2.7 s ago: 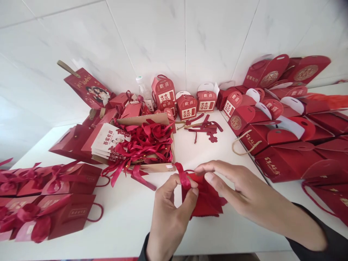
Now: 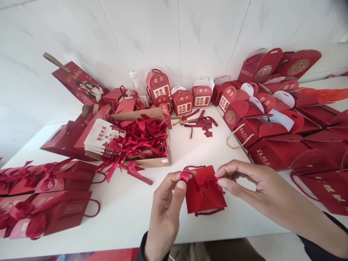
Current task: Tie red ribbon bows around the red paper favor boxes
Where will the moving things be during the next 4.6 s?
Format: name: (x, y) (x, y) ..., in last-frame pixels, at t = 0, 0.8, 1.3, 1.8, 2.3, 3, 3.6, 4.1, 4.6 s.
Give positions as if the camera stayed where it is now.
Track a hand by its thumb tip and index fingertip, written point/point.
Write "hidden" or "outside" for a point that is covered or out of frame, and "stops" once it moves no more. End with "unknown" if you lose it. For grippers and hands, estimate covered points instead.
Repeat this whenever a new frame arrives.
red paper favor box with folded petal top: (205, 191) (207, 195) (209, 197) (212, 199) (210, 198) (204, 194) (205, 198) (209, 194) (207, 195)
red satin ribbon: (202, 184) (198, 182) (198, 177) (193, 177) (191, 174) (199, 185) (200, 182) (200, 178) (197, 180)
left hand: (183, 180)/(191, 179) (191, 170)/(197, 186) (197, 176)/(208, 178) (202, 186)/(202, 179) (196, 175)/(202, 188) (189, 176)/(196, 175) (198, 175)/(202, 185) (198, 174)/(203, 194) (199, 176)/(206, 184)
right hand: (218, 177)/(217, 181) (208, 179)/(203, 175) (205, 175)/(201, 176) (200, 176)/(189, 176) (204, 175)/(192, 171) (207, 182)/(208, 188) (208, 186)/(205, 183) (217, 174)/(212, 173) (211, 179)/(204, 183)

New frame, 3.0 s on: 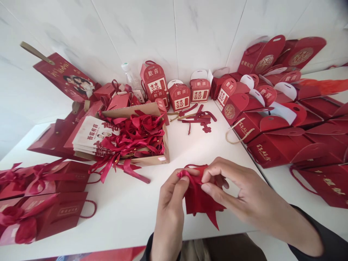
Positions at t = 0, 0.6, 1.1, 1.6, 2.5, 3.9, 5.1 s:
red paper favor box with folded petal top: (202, 194) (204, 198) (208, 194) (206, 195) (213, 198) (208, 196) (207, 197)
red satin ribbon: (197, 185) (199, 181) (198, 177) (195, 179) (204, 185) (206, 195) (207, 195)
left hand: (187, 175)/(194, 174) (196, 174)/(201, 185) (196, 173)/(202, 194) (197, 175)/(205, 182) (193, 187)/(203, 177) (180, 205)/(181, 211) (188, 214)/(202, 220)
right hand: (206, 181)/(207, 188) (207, 186)/(204, 182) (216, 173)/(211, 172) (210, 178)/(202, 183) (213, 177)/(204, 181) (230, 178)/(231, 185) (211, 178)/(212, 183)

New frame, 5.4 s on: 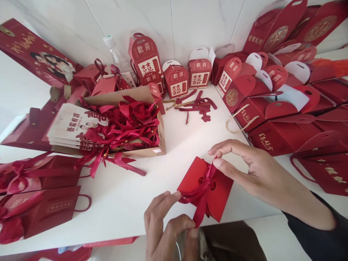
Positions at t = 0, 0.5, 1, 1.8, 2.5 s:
left hand: (180, 218)/(192, 229) (183, 225)/(192, 234) (174, 223)/(179, 238) (186, 195)/(191, 195) (182, 198)/(185, 200)
right hand: (215, 158)/(214, 162) (218, 146)/(218, 153) (226, 136)/(225, 146) (216, 169)/(210, 170) (215, 171)/(219, 178)

